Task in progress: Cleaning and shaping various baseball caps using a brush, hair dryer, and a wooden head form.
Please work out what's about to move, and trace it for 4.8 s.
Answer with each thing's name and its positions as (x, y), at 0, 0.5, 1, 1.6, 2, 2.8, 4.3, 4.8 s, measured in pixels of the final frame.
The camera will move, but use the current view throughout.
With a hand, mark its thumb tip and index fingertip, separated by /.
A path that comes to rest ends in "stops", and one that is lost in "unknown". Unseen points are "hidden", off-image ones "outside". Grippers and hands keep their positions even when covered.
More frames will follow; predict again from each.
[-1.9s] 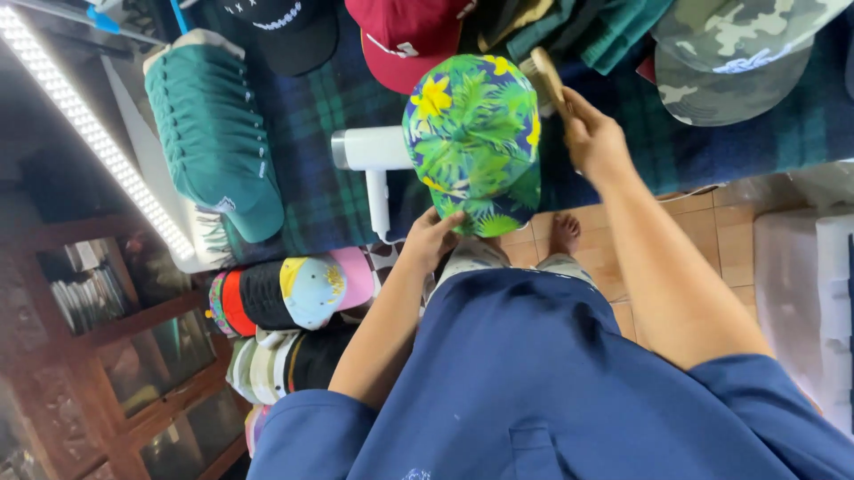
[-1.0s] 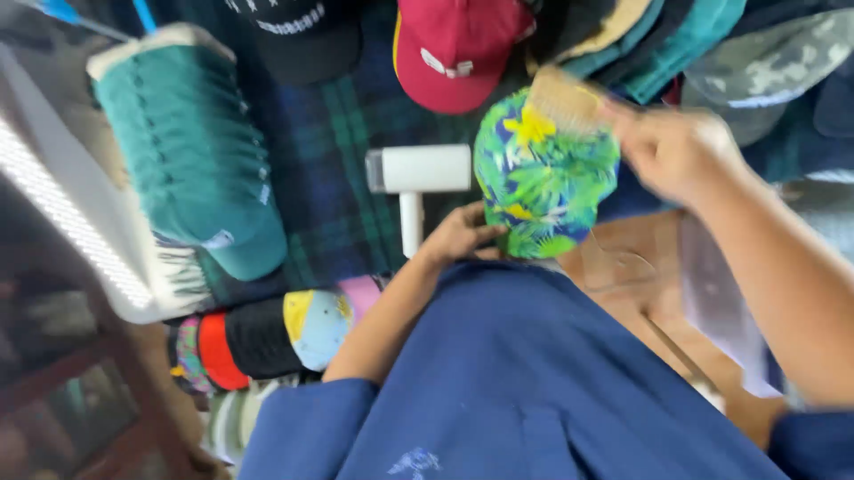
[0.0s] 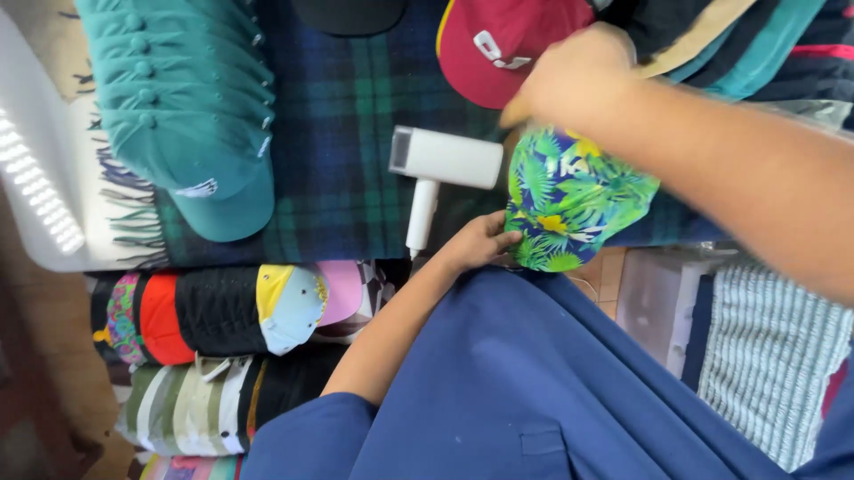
wooden brush: (515, 115) (648, 106) (626, 273) (597, 300) (661, 292) (537, 264) (596, 265) (565, 243)
green tropical floral cap: (574, 197) (581, 189) (593, 188) (582, 187) (583, 193) (583, 193) hidden hidden
left hand: (519, 233)/(527, 226) (521, 234)/(527, 225) (531, 235)/(528, 233) (519, 235)/(516, 231) (576, 308)/(555, 297) (547, 291)/(523, 263) (619, 285)/(594, 270) (594, 253)/(570, 245)
right hand: (493, 118)/(550, 78) (687, 125)/(669, 104) (630, 299)/(630, 278) (598, 331)/(597, 305) (660, 325)/(674, 293) (630, 252)/(616, 232) unknown

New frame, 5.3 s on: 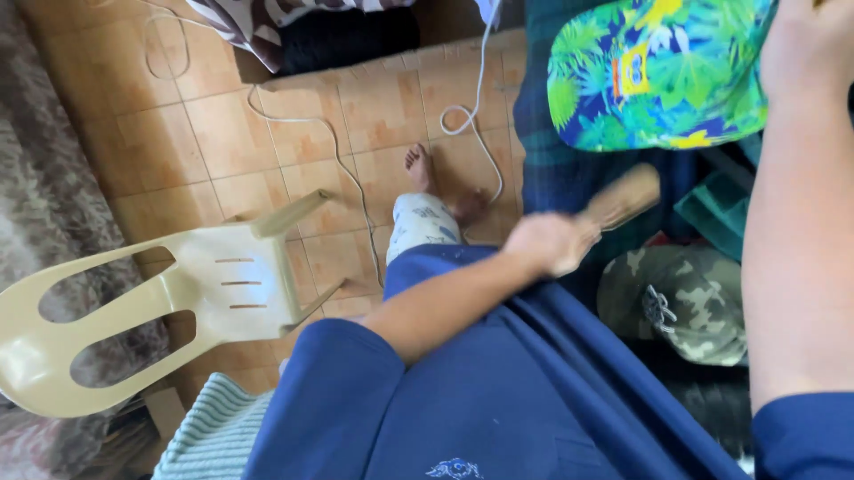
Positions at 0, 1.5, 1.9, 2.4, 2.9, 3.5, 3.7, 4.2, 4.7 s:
wooden brush: (611, 207) outside (660, 136) (597, 108) (573, 98) (556, 62) (562, 87) (552, 148) (630, 159)
green tropical floral cap: (664, 69) (677, 53) (671, 49) stops
left hand: (593, 239)/(580, 250) (599, 22)/outside (635, 187)/(639, 135) (594, 152)/(583, 109) (563, 142)/(569, 96) (547, 97)/(558, 51) (550, 124)/(557, 79) (530, 185)/(545, 151) (576, 169)/(635, 158)

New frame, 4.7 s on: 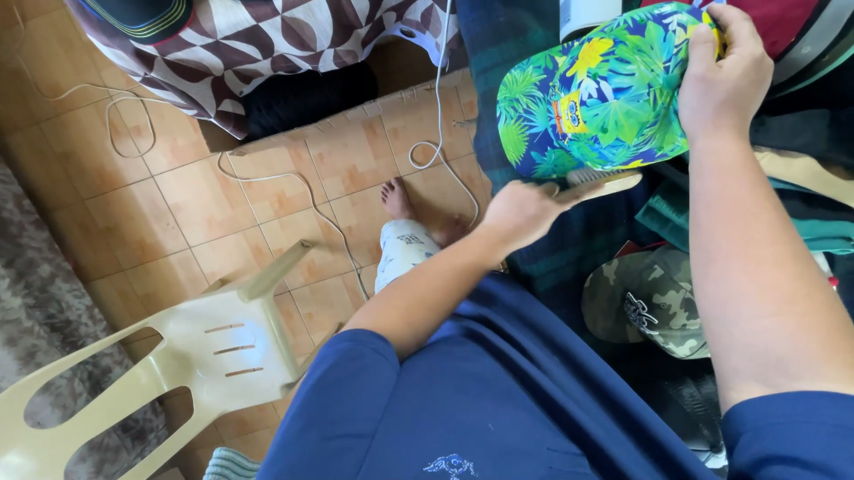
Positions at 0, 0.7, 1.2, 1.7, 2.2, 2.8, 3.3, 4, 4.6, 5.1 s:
wooden brush: (591, 185) (577, 179) (575, 215) (624, 215) (605, 212) (588, 223) stops
white hair dryer: (590, 13) (590, 13) (590, 13) (590, 13) (590, 13) (590, 13) (590, 13) (590, 13) outside outside
green tropical floral cap: (607, 93) (605, 89) (622, 96) (622, 96) (622, 96) (603, 109) (602, 115) (648, 74) (602, 101) (602, 101)
left hand: (545, 200)/(596, 184) (546, 193)/(574, 178) (555, 235)/(561, 216) (584, 248)/(605, 212) (605, 94)/(622, 100) (553, 70)/(540, 58) (557, 72)/(549, 60) outside outside outside
right hand: (707, 26)/(709, 9) (704, 20)/(705, 7) (712, 120)/(730, 92) (597, 216)/(597, 215) (589, 209)/(611, 225) (572, 171)/(569, 161) (565, 184)/(559, 177) (685, 145)/(689, 141) (590, 186)/(591, 180) (579, 267)/(575, 253)

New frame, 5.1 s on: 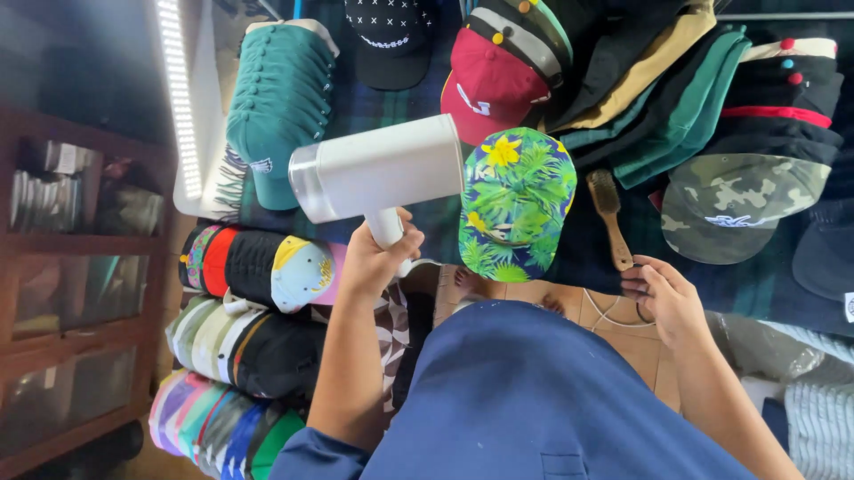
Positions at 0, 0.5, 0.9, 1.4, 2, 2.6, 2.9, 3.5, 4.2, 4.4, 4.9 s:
white hair dryer: (376, 171) (494, 192) (604, 196) (568, 155) (446, 154) (428, 128) (495, 92) (659, 133) (651, 242) (646, 251) (642, 169)
left hand: (418, 235)/(411, 223) (508, 265)/(480, 241) (631, 335)/(612, 261) (505, 336)/(501, 284) (400, 301)/(414, 266) (353, 303)/(366, 272) (351, 301)/(367, 270) (370, 291)/(386, 261) (479, 245)/(467, 221) (484, 246)/(464, 218) (490, 257)/(459, 230)
right hand: (647, 267)/(633, 261) (597, 284)/(587, 246) (577, 241)/(574, 228) (560, 207)/(580, 189) (433, 193)/(444, 141) (415, 156)/(436, 117) (474, 110)/(507, 81) (637, 163)/(648, 171) (648, 267)/(633, 273) (652, 276)/(626, 281) (666, 197)/(651, 203)

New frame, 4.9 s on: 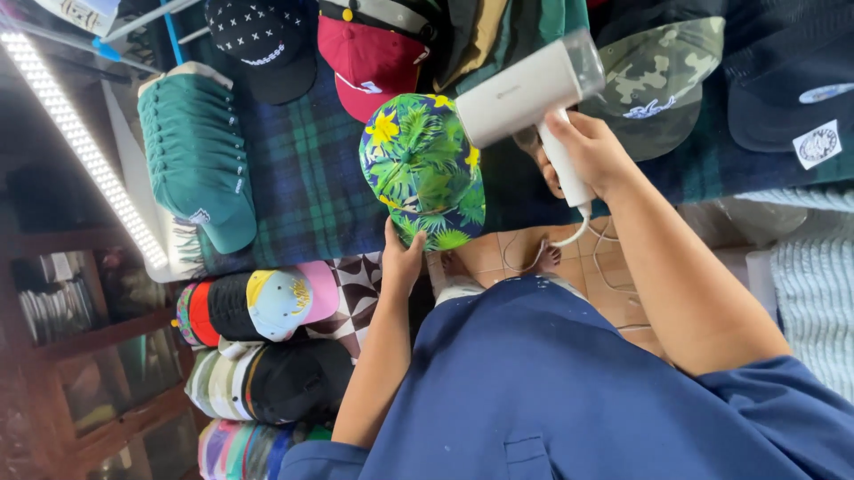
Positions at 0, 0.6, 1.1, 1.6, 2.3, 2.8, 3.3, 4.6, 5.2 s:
white hair dryer: (530, 92) (450, 68) (364, 109) (456, 192) (518, 232) (537, 138) (542, 176) (422, 273) (378, 256)
left hand: (423, 230)/(390, 214) (419, 248)/(393, 231) (385, 238)/(389, 223) (370, 233)/(381, 221) (395, 222)/(401, 213) (398, 216)/(400, 207) (406, 226)/(407, 219) (384, 240)/(396, 232) (368, 237)/(388, 242)
right hand: (548, 115)/(543, 124) (467, 99)/(487, 93) (382, 163)/(416, 125) (448, 243)/(478, 241) (514, 256)/(503, 258) (546, 161)/(528, 175) (551, 198)/(537, 213) (430, 304)/(437, 302) (398, 289)/(394, 263)

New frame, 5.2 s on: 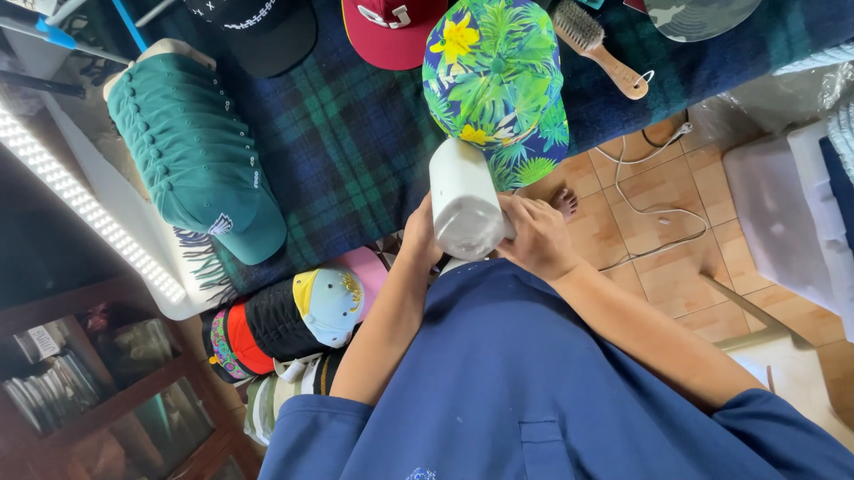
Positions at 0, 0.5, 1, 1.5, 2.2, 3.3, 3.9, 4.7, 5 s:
white hair dryer: (466, 200) (546, 209) (627, 160) (639, 125) (599, 81) (600, 191) (621, 157) outside outside
left hand: (432, 191)/(447, 196) (436, 174)/(458, 176) (445, 170)/(465, 177) (451, 178)/(465, 177) (445, 185)/(456, 176) (443, 185)/(453, 176) (462, 183)/(469, 176) (452, 179)/(462, 166) (447, 181)/(462, 169)
right hand: (496, 233)/(492, 201) (541, 248)/(558, 227) (607, 186)/(601, 198) (627, 158)/(605, 161) (558, 138)/(562, 155) (568, 239)/(585, 229) (592, 196)/(601, 212) (571, 49)/(591, 65) (477, 47)/(509, 7)

